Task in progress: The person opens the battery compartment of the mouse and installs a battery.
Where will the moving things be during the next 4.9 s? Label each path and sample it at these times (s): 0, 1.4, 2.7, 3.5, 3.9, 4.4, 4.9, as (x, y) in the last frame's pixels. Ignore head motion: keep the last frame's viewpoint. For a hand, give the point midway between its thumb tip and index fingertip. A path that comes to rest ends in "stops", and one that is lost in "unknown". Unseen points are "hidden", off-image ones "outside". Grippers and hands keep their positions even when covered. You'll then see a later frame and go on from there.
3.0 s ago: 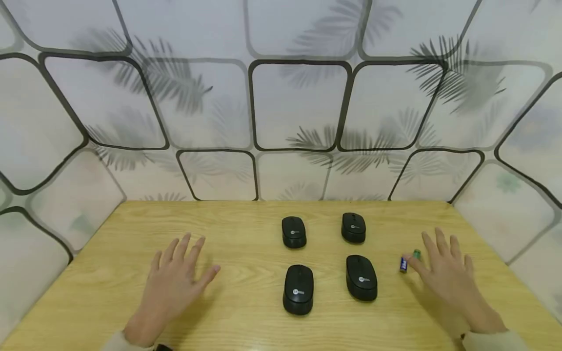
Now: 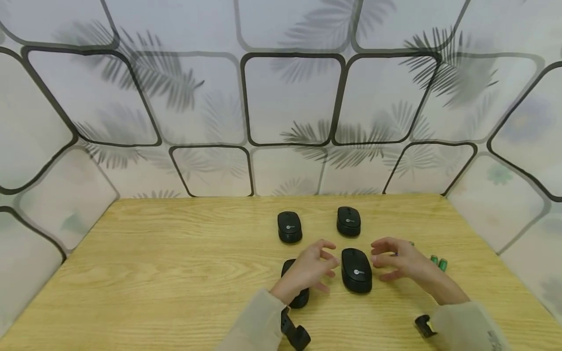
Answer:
black wireless mouse: (357, 270) (356, 269) (331, 254) (321, 254) (314, 259) (306, 262) (304, 264)
left hand: (339, 252) (348, 256) (324, 245) (312, 245) (305, 249) (297, 252) (294, 255)
right hand: (371, 251) (363, 258) (340, 245) (329, 245) (321, 249) (314, 251) (312, 253)

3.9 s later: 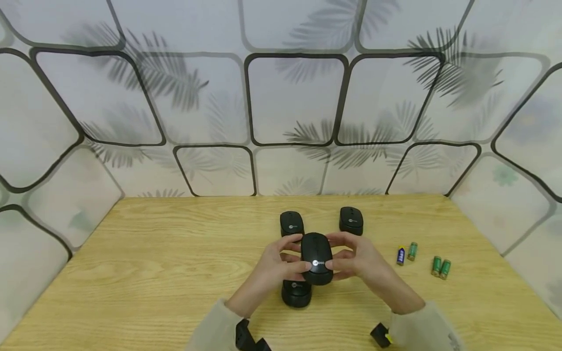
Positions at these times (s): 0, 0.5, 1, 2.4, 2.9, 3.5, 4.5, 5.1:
black wireless mouse: (316, 258) (308, 261) (306, 263) (306, 253) (307, 265) (307, 270) stops
left hand: (307, 248) (299, 251) (296, 254) (298, 255) (304, 252) (308, 256) stops
right hand: (324, 249) (316, 251) (315, 252) (312, 261) (310, 246) (307, 250) (308, 251) (308, 246)

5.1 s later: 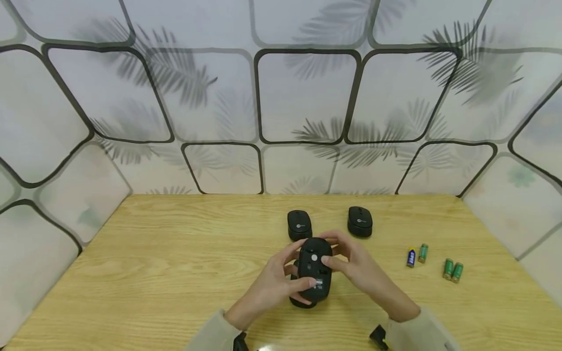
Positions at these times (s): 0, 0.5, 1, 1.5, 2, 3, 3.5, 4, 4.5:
curved black battery cover: (321, 245) (334, 231) (357, 237) (367, 241) (370, 249) (376, 270) stops
right hand: (317, 246) (334, 231) (358, 234) (367, 239) (371, 246) (385, 258) (420, 243) (447, 246) unknown

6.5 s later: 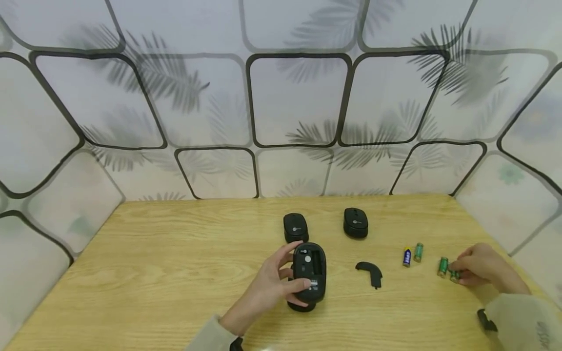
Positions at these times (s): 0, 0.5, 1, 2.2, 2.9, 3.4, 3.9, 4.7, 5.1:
green AA battery: hidden hidden hidden (406, 242) (388, 243) (364, 244) (341, 248) (324, 254) (321, 259)

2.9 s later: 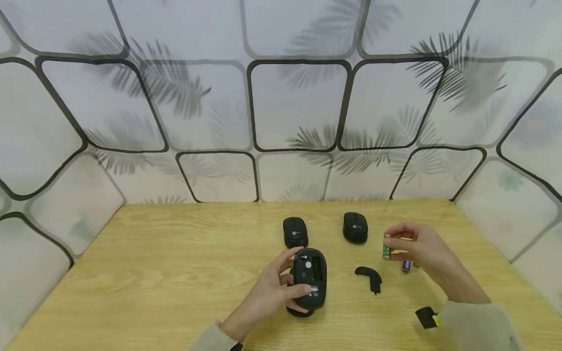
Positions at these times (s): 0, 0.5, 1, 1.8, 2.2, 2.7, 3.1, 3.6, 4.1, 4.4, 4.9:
green AA battery: (386, 248) (363, 248) (341, 253) (323, 259) (320, 264) (315, 264) stops
right hand: (381, 238) (360, 239) (337, 242) (323, 246) (320, 250) (316, 251) (307, 256) stops

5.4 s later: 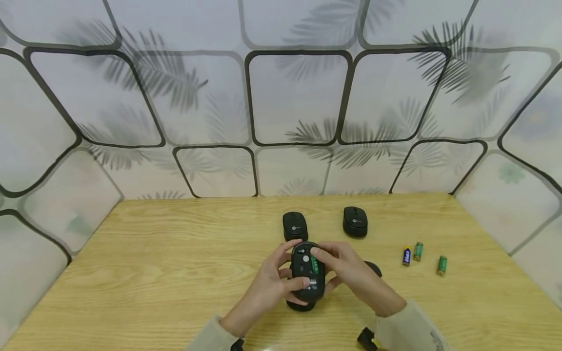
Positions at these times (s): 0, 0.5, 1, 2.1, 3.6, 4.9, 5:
black wireless mouse: (308, 271) (310, 271) (326, 263) (348, 268) (364, 276) stops
green AA battery: (314, 263) (316, 263) (333, 255) (353, 261) (369, 267) hidden hidden
left hand: (306, 258) (308, 259) (323, 252) (342, 259) (358, 269) (321, 255) (317, 255)
right hand: (307, 251) (308, 255) (325, 247) (345, 256) (368, 263) (344, 245) (339, 246)

